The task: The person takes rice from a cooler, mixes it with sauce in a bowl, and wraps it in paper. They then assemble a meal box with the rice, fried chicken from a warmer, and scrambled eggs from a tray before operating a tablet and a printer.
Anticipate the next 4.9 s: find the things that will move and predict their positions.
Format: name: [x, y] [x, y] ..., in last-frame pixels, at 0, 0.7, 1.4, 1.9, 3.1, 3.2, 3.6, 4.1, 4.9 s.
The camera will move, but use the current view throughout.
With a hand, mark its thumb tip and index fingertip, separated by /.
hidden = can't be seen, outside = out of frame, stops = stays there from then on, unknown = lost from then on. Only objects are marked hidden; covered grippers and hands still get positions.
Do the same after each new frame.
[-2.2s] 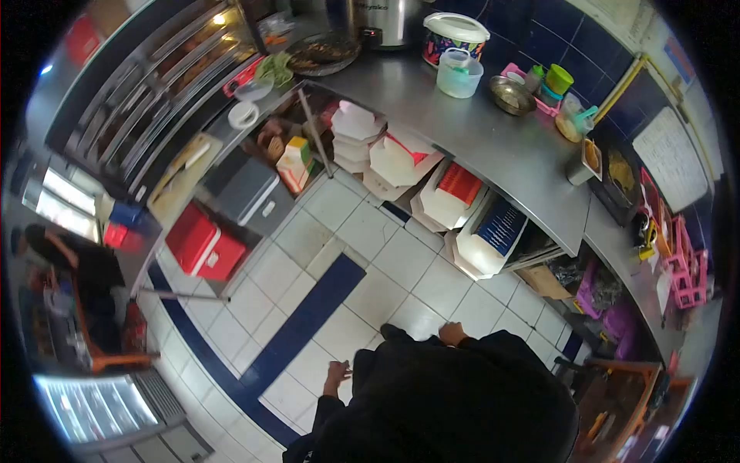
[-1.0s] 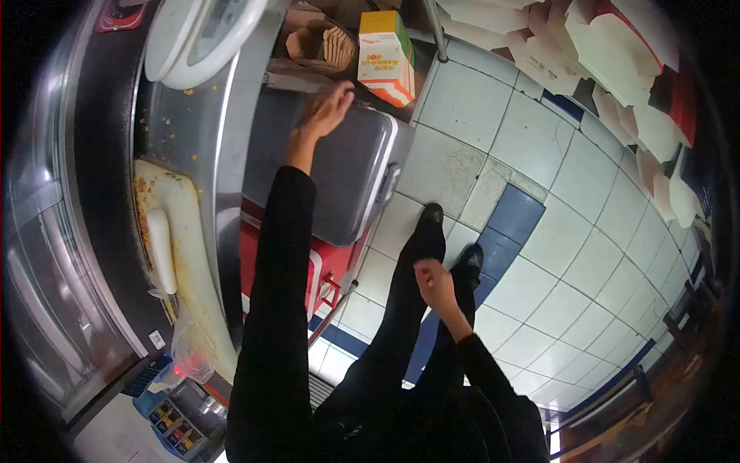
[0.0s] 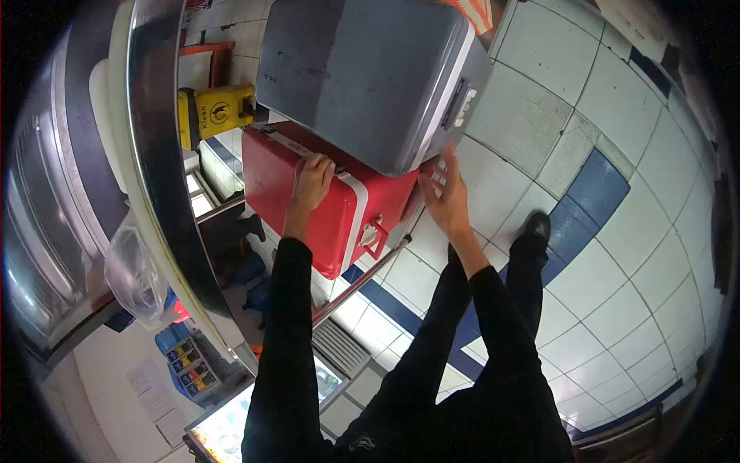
red cooler with hinged lid: [324, 203] [304, 221] [323, 224] [336, 200] stops
white paper rice wrapper: hidden hidden [337, 187] [333, 391] hidden hidden hidden hidden hidden
left hand: [333, 165]/[331, 165] [348, 196]/[352, 189] [350, 198]/[327, 180] [324, 419]/[332, 358] unknown
right hand: [422, 180]/[452, 143] [277, 305]/[276, 290] [281, 311]/[282, 290] [339, 365]/[350, 329] unknown

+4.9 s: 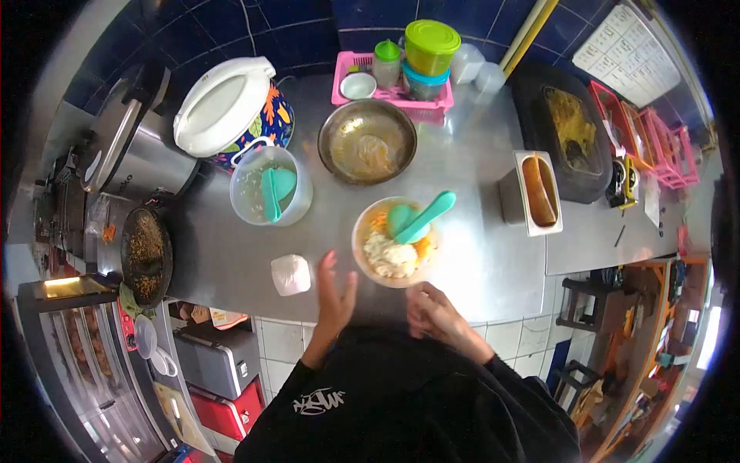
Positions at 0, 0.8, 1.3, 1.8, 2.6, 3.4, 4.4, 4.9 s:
clear plastic mixing bowl: [395, 242] [399, 262] [410, 257] [414, 257] [482, 285] [585, 334] [656, 274] [654, 231]
teal rice scoop: [416, 221] [415, 265] [405, 270] [416, 273] [480, 277] [575, 330] [643, 274] [649, 210]
left hand: [350, 272]/[333, 253] [387, 290]/[362, 262] [399, 295]/[377, 260] [408, 297]/[416, 273] [456, 321]/[453, 288] [574, 356]/[574, 338] [655, 278]/[650, 260] [657, 245]/[650, 235]
right hand: [413, 293]/[417, 287] [424, 261]/[423, 252] [417, 263]/[423, 258] [442, 283]/[438, 268] [494, 312]/[493, 303] [593, 368]/[598, 360] [661, 292]/[662, 288] [680, 228]/[678, 223]

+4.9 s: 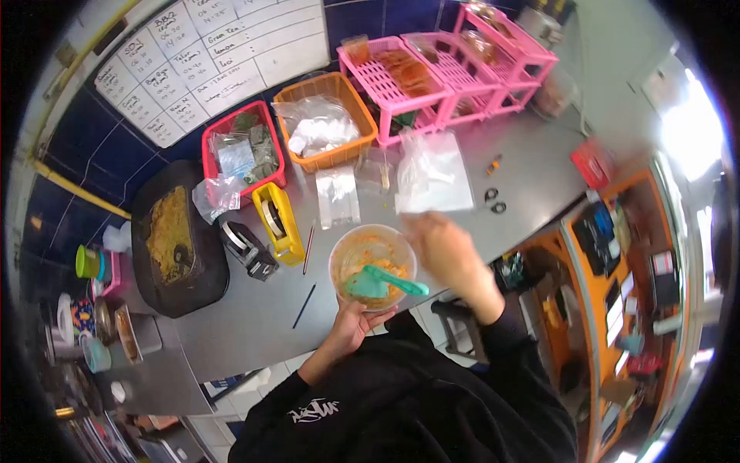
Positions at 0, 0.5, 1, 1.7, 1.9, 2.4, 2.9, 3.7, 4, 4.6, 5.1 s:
clear plastic mixing bowl: [372, 267] [374, 235] stops
plastic packet of red sauce: [356, 51] [354, 50] [352, 48] [393, 238] [392, 241] [461, 207] [533, 186] [558, 184] [551, 186] [549, 193] [538, 202]
black-handled scissors: [493, 201] [493, 201] [493, 201] [493, 201] [494, 201] [495, 225] [515, 227] [536, 235] [534, 234] [532, 231] [528, 224]
left hand: [368, 300]/[363, 279] [338, 317]/[322, 328] [328, 312]/[312, 308] [376, 246]/[384, 229] [373, 247]/[395, 225] [461, 221]/[448, 203] [526, 195]/[514, 177] [546, 198]/[528, 175] [539, 205]/[520, 179] [539, 219]/[523, 188] [531, 231]/[518, 200]
right hand: [407, 238]/[411, 224] [356, 47]/[347, 39] [356, 40]/[353, 33] [471, 189]/[461, 178] [504, 211]/[499, 201] [500, 231]/[505, 215] [528, 246]/[528, 226] [542, 247]/[544, 225] [538, 244]/[545, 217] [536, 239]/[549, 220] [530, 230]/[544, 217]

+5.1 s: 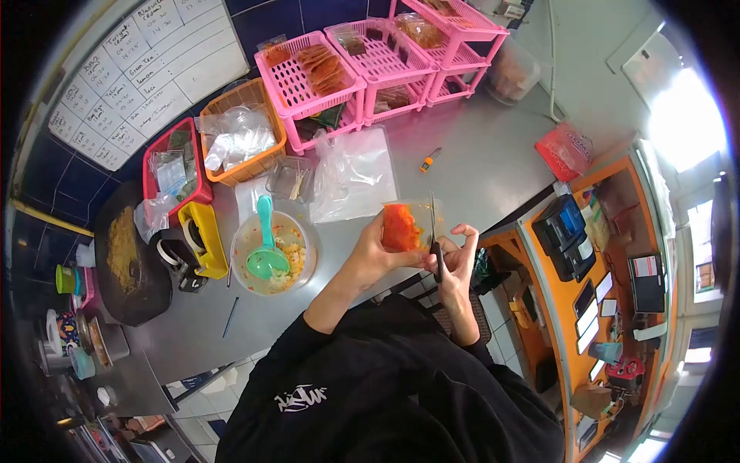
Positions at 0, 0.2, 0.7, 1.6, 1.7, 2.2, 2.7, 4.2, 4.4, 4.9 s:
clear plastic mixing bowl: [273, 252] [273, 252] [273, 252] [273, 257] [281, 250] [158, 361] [119, 365] stops
plastic packet of red sauce: [405, 227] [386, 217] [212, 238] [153, 414] [150, 419] [148, 451] [140, 459] [82, 392] stops
black-handled scissors: [435, 241] [422, 238] [407, 201] hidden hidden hidden hidden hidden hidden hidden
rectangular steel sauce pan: [106, 340] [106, 340] [106, 340] [106, 340] [106, 340] [106, 340] [104, 339] [85, 302] stops
left hand: [424, 254]/[414, 214] [407, 242]/[397, 211] [220, 247]/[219, 235] [151, 421]/[151, 406] [148, 426]/[149, 412] [150, 458]/[145, 446] outside/[139, 456] [86, 381]/[87, 378] [88, 380]/[88, 377] [92, 380]/[91, 375]
right hand: [425, 253]/[454, 233] [414, 252]/[440, 225] [408, 205]/[409, 193] [293, 239]/[309, 244] [303, 247]/[319, 241] [138, 356]/[138, 347] [105, 363]/[113, 368] [83, 384]/[84, 381] stops

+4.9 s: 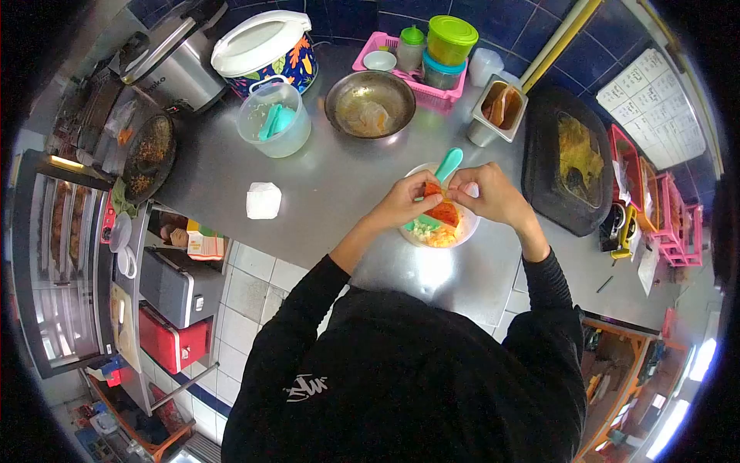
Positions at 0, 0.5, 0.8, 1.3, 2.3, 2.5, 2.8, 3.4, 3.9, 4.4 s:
teal rice scoop: [443, 174] [443, 174] [443, 174] [443, 174] [443, 174] [443, 174] [443, 174] [443, 174] [435, 204] [431, 191]
plastic packet of red sauce: [441, 206] [445, 204] [443, 202] [443, 200] [446, 198] [447, 199] [454, 195] [410, 58] [404, 73] [404, 73]
left hand: [442, 201]/[441, 189] [452, 208]/[452, 197] [452, 210]/[451, 197] [447, 217]/[443, 199] [448, 219]/[444, 195] [448, 217]/[441, 198] [447, 204]/[438, 186] [319, 202]/[333, 207] [384, 248]/[364, 222] [428, 248]/[389, 215]
right hand: [454, 193]/[455, 190] [464, 200]/[468, 197] [462, 202]/[466, 200] [459, 210]/[464, 204] [461, 211]/[472, 209] [461, 210]/[470, 208] [469, 217]/[468, 181] [418, 50]/[423, 53] [448, 183]/[450, 162] [459, 192]/[456, 179]

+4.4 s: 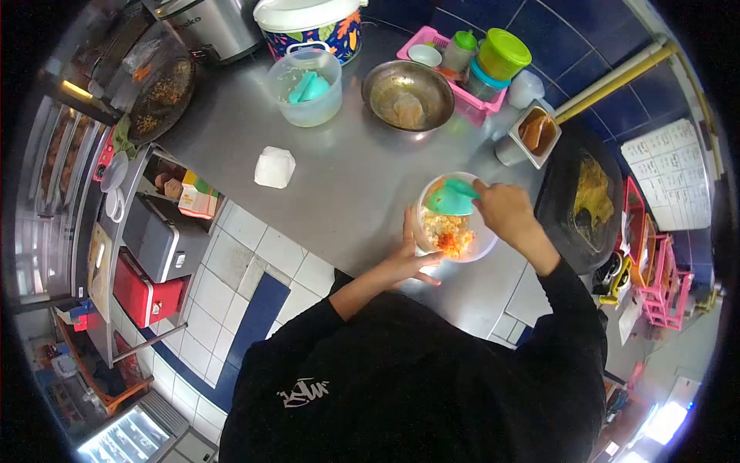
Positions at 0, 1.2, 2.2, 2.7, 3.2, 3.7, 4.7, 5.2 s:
clear plastic mixing bowl: [456, 218] [451, 214] [443, 205] [457, 196] [462, 190] [465, 198] [458, 191] [458, 186]
teal rice scoop: [453, 198] [465, 217] [462, 209] [464, 200] [484, 185] [482, 198] [478, 186] [467, 203]
left hand: [443, 256]/[408, 212] [414, 261]/[406, 221] [436, 237]/[399, 197] [439, 232]/[412, 181] [445, 232]/[436, 196] [441, 240]/[421, 193] [443, 228]/[439, 195] [436, 226]/[416, 179]
right hand: [486, 206]/[485, 192] [483, 218]/[484, 213] [487, 222]/[486, 219] [489, 221]/[486, 218] [499, 224]/[498, 216] [503, 227]/[502, 222] [495, 227]/[499, 217] [496, 224]/[494, 220]

